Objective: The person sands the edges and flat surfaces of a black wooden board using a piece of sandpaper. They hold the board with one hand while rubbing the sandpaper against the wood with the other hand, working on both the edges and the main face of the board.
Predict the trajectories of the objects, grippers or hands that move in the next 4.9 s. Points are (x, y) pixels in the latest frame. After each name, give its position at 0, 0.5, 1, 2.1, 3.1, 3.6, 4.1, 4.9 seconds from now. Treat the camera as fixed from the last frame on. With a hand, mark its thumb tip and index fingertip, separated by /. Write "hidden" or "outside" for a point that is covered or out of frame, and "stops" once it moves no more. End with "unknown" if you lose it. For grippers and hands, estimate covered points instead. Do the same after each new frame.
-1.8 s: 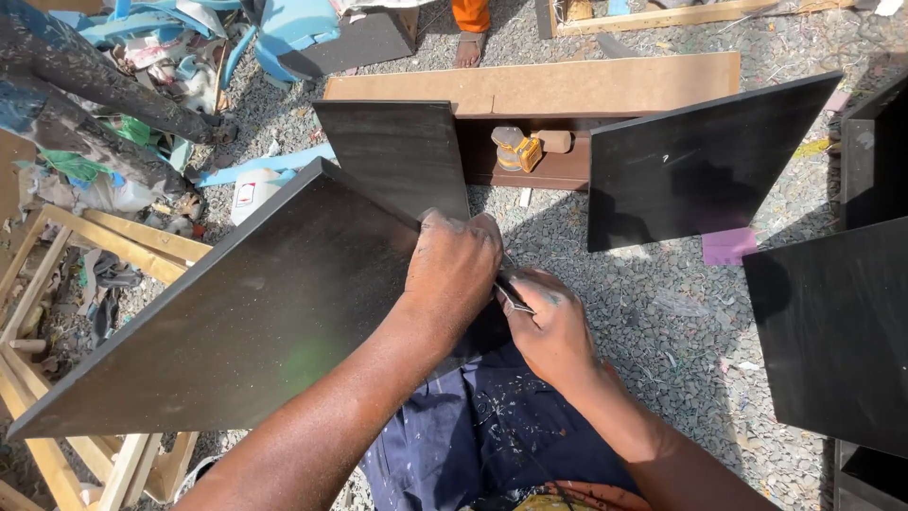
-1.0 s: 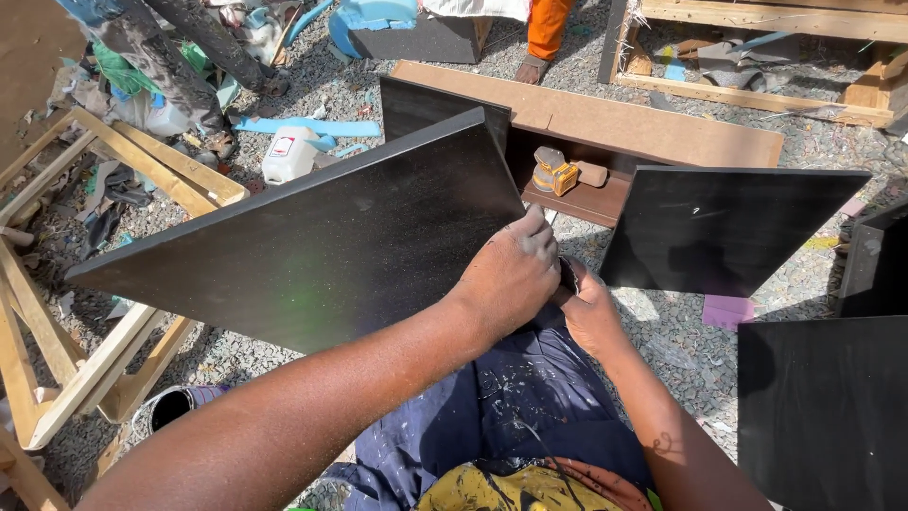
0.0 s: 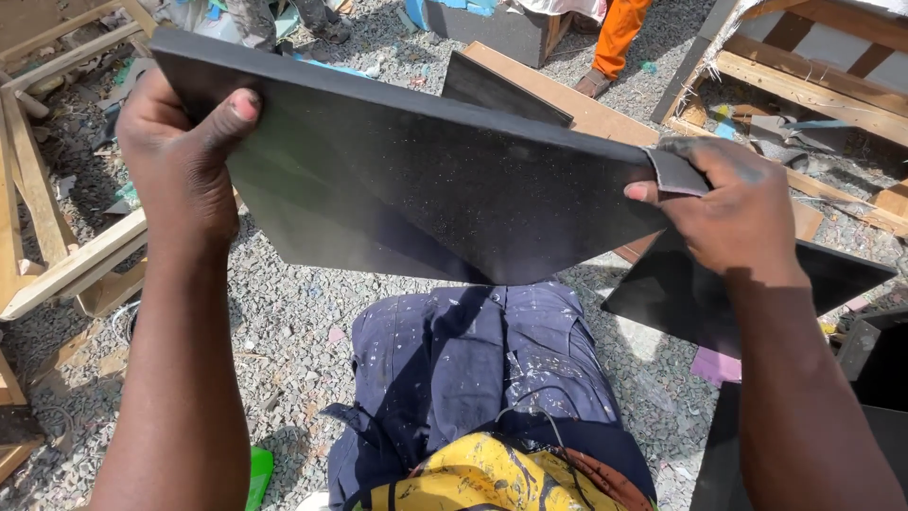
black wooden board: (418, 185) (434, 218) (466, 210) (452, 212) (454, 212) (461, 194) (474, 187) (483, 178)
piece of sandpaper: (677, 173) (628, 106) (687, 30) (661, 276) (670, 209) (642, 218) (635, 213) (668, 153)
left hand: (256, 95)/(238, 73) (155, 101)/(164, 139) (457, 77)/(379, 133) (650, 87)/(557, 111) (631, 139)/(572, 107) (624, 137)/(572, 97) (622, 135)/(570, 95) (620, 131)/(570, 94)
right hand: (632, 188)/(662, 166) (601, 144)/(641, 69) (709, 30)/outside (693, 249)/(681, 210) (684, 204)/(681, 195) (644, 217)/(639, 212) (629, 208)/(627, 211) (690, 124)/(692, 109)

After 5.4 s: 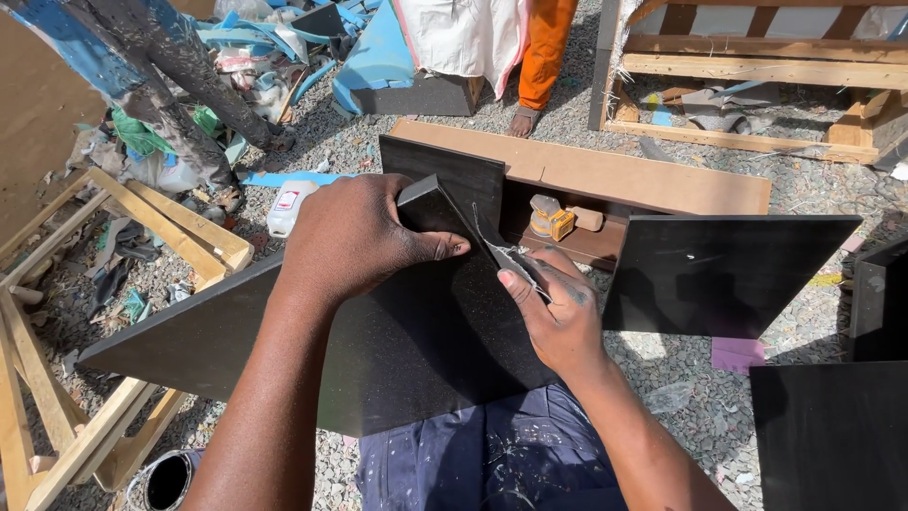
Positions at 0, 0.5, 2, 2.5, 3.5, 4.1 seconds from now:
black wooden board: (362, 319) (361, 321) (355, 322) (347, 321) (343, 339) (327, 331)
piece of sandpaper: (511, 263) (461, 186) (462, 208) (452, 198) (444, 183) (503, 276)
left hand: (466, 243)/(418, 212) (465, 251)/(421, 222) (461, 253)/(417, 221) (456, 248)/(414, 213) (477, 261)/(409, 232) (471, 261)/(413, 221)
right hand: (504, 266)/(513, 280) (459, 198)/(465, 206) (468, 222)/(468, 226) (455, 211)/(452, 219) (440, 203)/(458, 212) (498, 281)/(489, 278)

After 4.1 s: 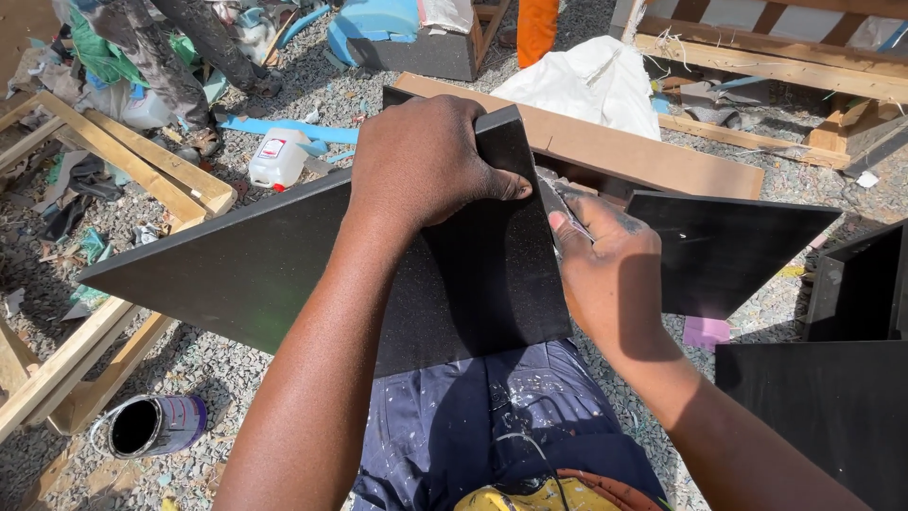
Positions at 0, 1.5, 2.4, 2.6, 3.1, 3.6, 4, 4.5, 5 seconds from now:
black wooden board: (369, 255) (400, 258) (435, 246) (439, 240) (421, 240) (416, 234) (425, 243) (426, 240) (431, 248)
piece of sandpaper: (562, 210) (551, 257) (557, 260) (573, 267) (569, 226) (570, 244) (535, 195) (573, 273) (542, 242)
left hand: (526, 195)/(466, 151) (514, 192)/(446, 154) (529, 226)/(493, 127) (535, 226)/(506, 129) (541, 219)/(519, 113) (535, 224)/(504, 111) (527, 208)/(504, 114) (531, 211)/(503, 121) (541, 217)/(512, 135)
right hand: (558, 214)/(545, 213) (566, 285)/(553, 268) (576, 276)/(561, 276) (579, 269)/(577, 280) (569, 227)/(580, 255) (570, 247)/(575, 259) (563, 228)/(547, 212) (574, 278)/(596, 309) (566, 273)/(548, 239)

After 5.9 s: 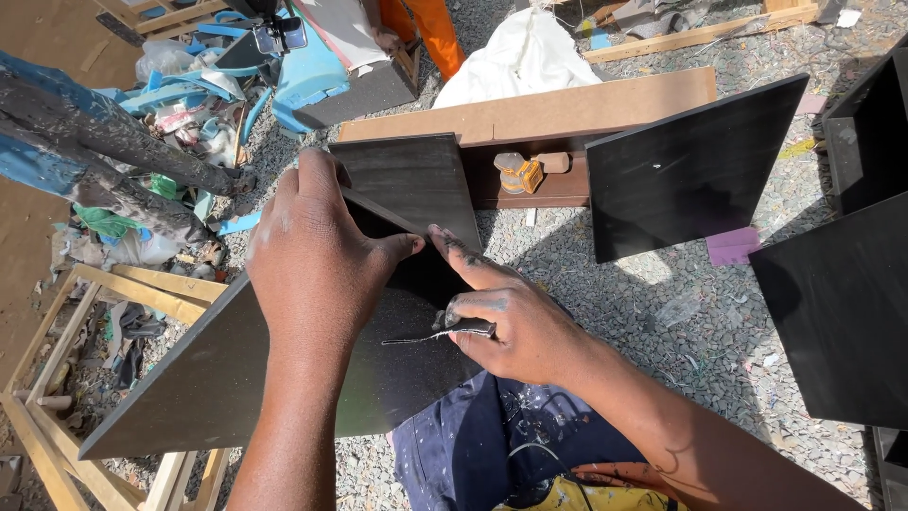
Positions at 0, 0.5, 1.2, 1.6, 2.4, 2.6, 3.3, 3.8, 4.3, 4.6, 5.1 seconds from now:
black wooden board: (305, 341) (327, 326) (319, 343) (319, 310) (303, 361) (305, 368) (302, 357) (297, 332) (304, 332) (299, 329) (298, 319)
piece of sandpaper: (447, 331) (566, 272) (518, 276) (496, 278) (530, 273) (545, 277) (517, 286) (534, 284) (515, 272) (505, 270) (523, 318)
left hand: (420, 247)/(336, 195) (421, 244)/(345, 144) (439, 242)/(384, 209) (444, 253)/(393, 250) (475, 227)/(452, 223) (484, 237)/(459, 237) (468, 243)/(434, 257) (456, 223)/(436, 239) (458, 226)/(439, 244) (455, 225)/(437, 241) (455, 218)/(432, 232)
right hand: (450, 333)/(463, 329) (565, 286)/(581, 263) (509, 279)/(500, 274) (484, 280)/(494, 271) (509, 279)/(513, 271) (549, 273)/(550, 275) (505, 281)/(499, 277) (536, 288)/(540, 277) (509, 271)/(502, 264) (498, 265)/(484, 260) (524, 316)/(520, 312)

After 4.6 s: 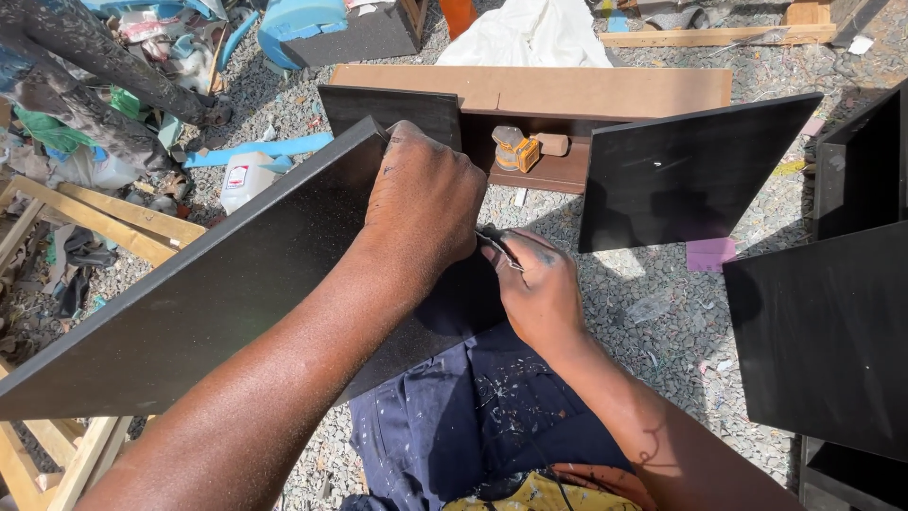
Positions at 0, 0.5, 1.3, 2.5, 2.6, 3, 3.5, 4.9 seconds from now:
black wooden board: (270, 284) (269, 272) (276, 275) (285, 275) (284, 269) (282, 268) (277, 258) (300, 245)
piece of sandpaper: (498, 248) (509, 300) (507, 329) (518, 273) (521, 271) (517, 269) (532, 291) (533, 270)
left hand: (455, 193)/(433, 208) (455, 185)/(429, 197) (459, 196)/(429, 192) (484, 236)/(467, 235) (485, 237)/(467, 235) (480, 233)/(464, 232) (473, 231)/(453, 230) (503, 218)/(482, 219)
right hand: (492, 242)/(477, 235) (512, 300)/(506, 293) (503, 323)/(498, 306) (518, 277)/(523, 268) (530, 280)/(533, 275) (524, 278)/(526, 279) (536, 293)/(537, 285) (551, 292)/(547, 281)

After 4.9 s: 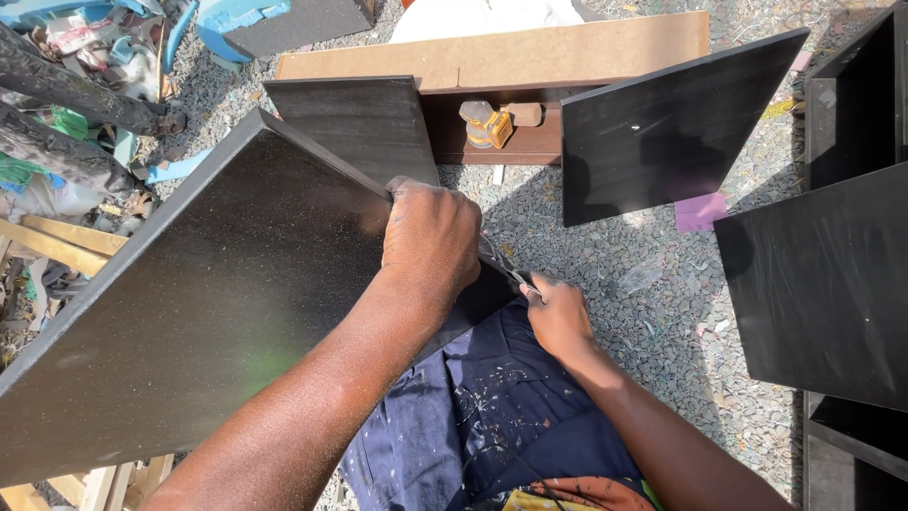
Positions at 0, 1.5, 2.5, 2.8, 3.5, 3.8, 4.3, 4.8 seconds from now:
black wooden board: (227, 298) (227, 292) (234, 296) (231, 296) (236, 283) (232, 278) (243, 278) (230, 283)
piece of sandpaper: (508, 270) (507, 262) (519, 273) (526, 286) (519, 272) (501, 258) (499, 256) (551, 312)
left hand: (459, 230)/(437, 234) (449, 229)/(429, 227) (445, 233)/(417, 236) (439, 231)/(414, 242) (428, 236)/(410, 237) (431, 232)/(408, 234) (439, 231)/(410, 239) (431, 228)/(412, 235)
right hand: (529, 292)/(525, 278) (526, 277)/(525, 273) (538, 286)/(536, 280) (531, 293)/(530, 283) (532, 281)/(532, 288) (514, 283)/(511, 277) (513, 274)/(503, 273) (575, 320)/(560, 319)

